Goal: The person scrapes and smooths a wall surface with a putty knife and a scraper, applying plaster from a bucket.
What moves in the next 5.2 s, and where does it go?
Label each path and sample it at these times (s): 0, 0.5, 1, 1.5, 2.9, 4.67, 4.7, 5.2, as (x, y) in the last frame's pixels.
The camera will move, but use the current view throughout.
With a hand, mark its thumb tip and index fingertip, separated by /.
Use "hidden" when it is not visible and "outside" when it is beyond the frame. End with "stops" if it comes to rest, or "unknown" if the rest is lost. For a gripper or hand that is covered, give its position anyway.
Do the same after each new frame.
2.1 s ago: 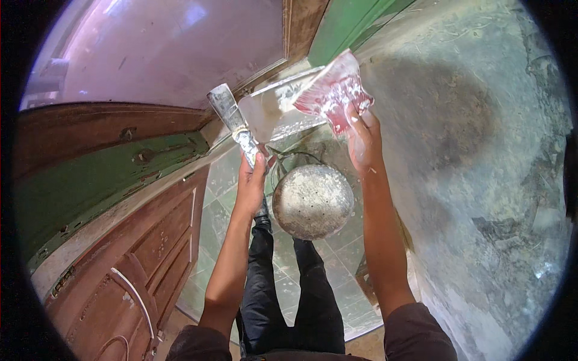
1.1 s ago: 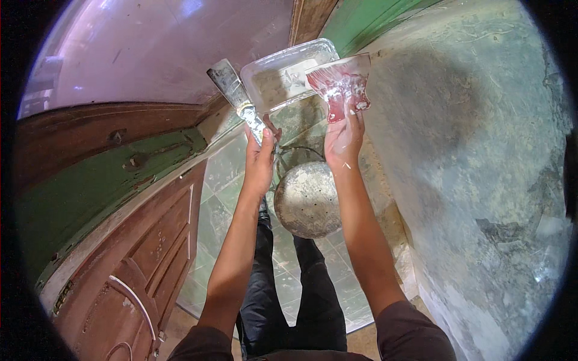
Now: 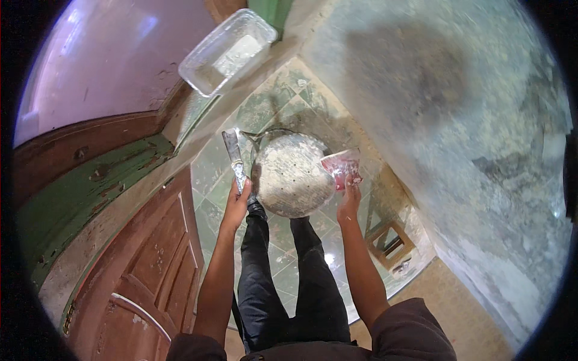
metal putty knife: (236, 159) (246, 155) (248, 149) (330, 227) (398, 240) (414, 250) (414, 250) (412, 258)
red plastic scraper: (342, 168) (328, 176) (334, 186) (367, 264) (407, 272) (411, 261) (411, 261) (408, 266)
round metal stool: (293, 175) (298, 177) (322, 194) (427, 280) stops
left hand: (248, 181)/(247, 173) (255, 183)/(251, 174) (248, 175)/(245, 166) (324, 245)/(323, 235) (391, 255)/(386, 254) (409, 261)/(405, 256) (408, 262)/(405, 257) (405, 271)/(404, 267)
right hand: (348, 177)/(344, 170) (331, 188)/(327, 182) (337, 198)/(330, 191) (359, 270)/(358, 264) (402, 276)/(401, 272) (403, 268)/(404, 265) (403, 268)/(404, 265) (404, 273)/(402, 269)

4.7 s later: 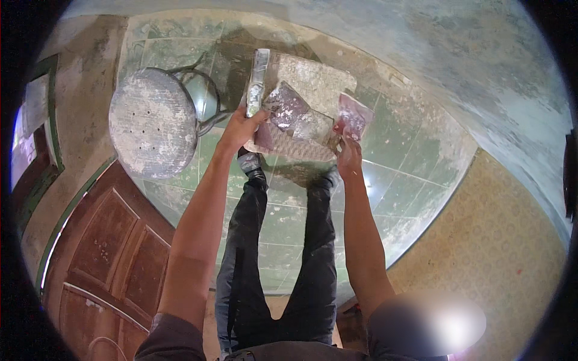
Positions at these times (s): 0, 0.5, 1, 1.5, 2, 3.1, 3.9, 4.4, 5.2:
metal putty knife: (257, 83) (265, 99) (223, 104) (277, 126) (277, 123) (224, 131) (215, 122) (253, 109) (254, 124)
red plastic scraper: (352, 117) (346, 130) (338, 122) (335, 124) (330, 126) (322, 130) (332, 129) (332, 129) (326, 123)
wooden stool with square seat: (302, 106) (293, 104) (285, 102) stops
large plaster-stained maroon sandpaper sheet: (296, 114) (296, 114) (278, 132) (296, 127) (299, 126) (285, 128) (296, 119) (299, 124) (286, 129)
small pinkish sandpaper piece: (264, 137) (264, 137) (264, 137) (264, 137) (264, 137) (259, 149) (274, 142) (291, 151) (292, 149)
left hand: (263, 112)/(260, 109) (267, 134)/(266, 127) (249, 134)/(255, 134) (288, 156)/(284, 148) (293, 153)/(285, 140) (254, 156)/(254, 149) (237, 138)/(257, 132) (276, 131)/(288, 128) (278, 157)/(282, 147)
right hand: (340, 139)/(338, 131) (338, 148)/(336, 141) (337, 137)/(334, 133) (338, 140)/(330, 135) (335, 145)/(331, 144) (328, 148)/(323, 148) (335, 147)/(327, 141) (337, 146)/(324, 136) (330, 147)/(322, 141)

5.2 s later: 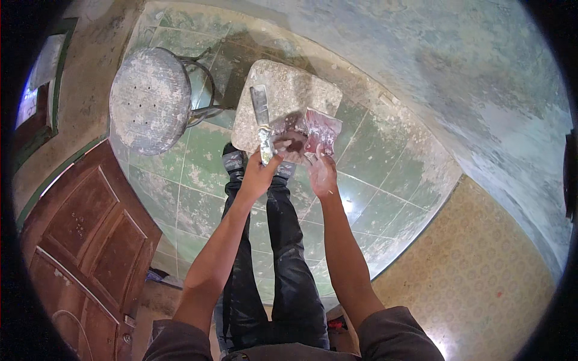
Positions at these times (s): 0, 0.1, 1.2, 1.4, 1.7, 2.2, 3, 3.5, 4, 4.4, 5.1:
metal putty knife: (263, 124) (249, 125) (113, 121) (117, 105) (101, 83) (82, 134) hidden hidden (58, 52) (60, 52) hidden
red plastic scraper: (322, 132) (320, 128) (259, 81) (207, 53) (202, 61) (194, 91) hidden hidden hidden hidden hidden
round metal stool: (150, 101) (150, 101) (158, 99) (158, 100) (144, 91) (123, 100) stops
large plaster-stained maroon sandpaper sheet: (292, 131) (287, 127) (310, 122) stops
left hand: (281, 155)/(284, 147) (271, 154)/(271, 144) (127, 137)/(133, 134) (124, 121)/(135, 121) (104, 97)/(117, 97) (88, 150)/(90, 147) unknown
right hand: (322, 152)/(316, 147) (321, 149)/(318, 144) (251, 102)/(263, 95) (196, 68)/(210, 70) (190, 76)/(205, 74) (188, 105)/(199, 95) unknown

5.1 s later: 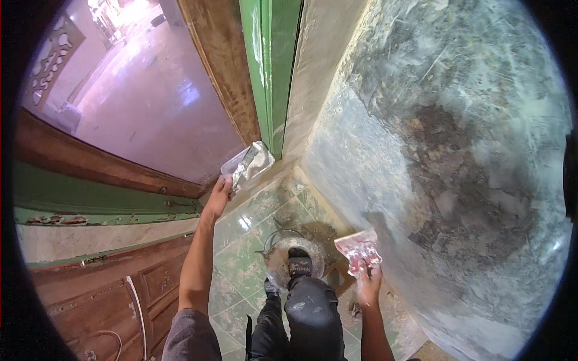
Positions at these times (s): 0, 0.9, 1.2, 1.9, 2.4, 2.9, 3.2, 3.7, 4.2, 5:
metal putty knife: (242, 169) (207, 312) (220, 353) outside outside outside outside outside outside (214, 351)
red plastic scraper: (359, 252) (325, 333) (336, 358) outside outside outside outside outside outside outside
left hand: (230, 178)/(235, 178) (178, 322)/(172, 320) (180, 359)/(190, 353) outside outside outside outside outside outside outside/(201, 356)
right hand: (361, 261)/(361, 256) (347, 343)/(342, 343) outside outside outside outside outside outside outside outside

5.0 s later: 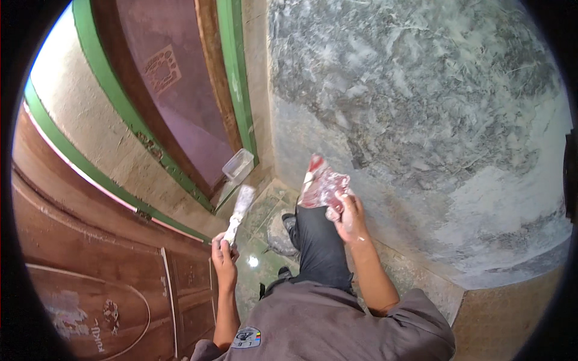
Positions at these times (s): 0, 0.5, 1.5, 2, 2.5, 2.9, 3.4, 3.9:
metal putty knife: (238, 214) (246, 229) (232, 231) (233, 224) (225, 228) (229, 228) (238, 187) (261, 57)
red plastic scraper: (323, 186) (331, 194) (347, 195) (355, 198) (342, 193) (330, 191) (327, 170) (336, 62)
left hand: (224, 240)/(229, 236) (224, 250)/(232, 250) (211, 250)/(221, 251) (213, 240)/(222, 242) (206, 246)/(216, 248) (209, 245)/(218, 247) (219, 207)/(229, 209) (242, 67)/(244, 73)
right hand: (339, 192)/(337, 194) (345, 202)/(344, 204) (359, 206)/(357, 208) (367, 208)/(365, 208) (356, 201)/(354, 201) (346, 197)/(343, 198) (338, 176)/(337, 176) (347, 65)/(342, 64)

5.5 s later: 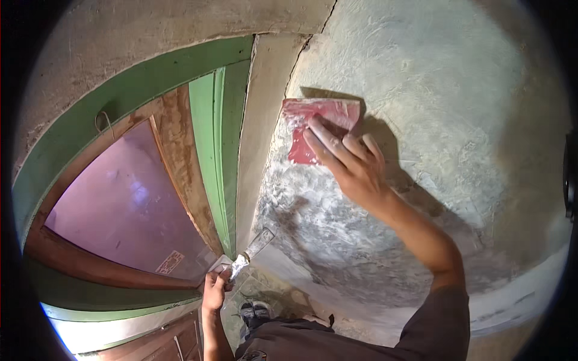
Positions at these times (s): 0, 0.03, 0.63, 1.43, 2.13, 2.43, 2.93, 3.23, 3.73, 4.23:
metal putty knife: (248, 254) (249, 253) (252, 256) (247, 263) (242, 270) (247, 275) (245, 275) (246, 275) (237, 276) (237, 274)
red plastic scraper: (317, 126) (322, 123) (322, 109) (310, 170) (292, 166) (309, 179) (306, 200) (328, 119) (313, 150) (295, 226)
left hand: (227, 272)/(231, 275) (227, 271)/(231, 274) (228, 272)/(231, 273) (226, 278)/(232, 282) (223, 286)/(230, 288) (227, 292)/(233, 293) (226, 293)/(232, 294) (225, 293)/(232, 297) (219, 293)/(225, 296) (217, 290)/(220, 293)
right hand: (334, 149)/(312, 136) (338, 146)/(315, 132) (340, 138)/(313, 123) (332, 183)/(308, 171) (314, 185)/(293, 173) (324, 190)/(309, 178) (328, 201)/(312, 189) (346, 147)/(330, 124) (330, 175)/(311, 155) (315, 236)/(301, 223)

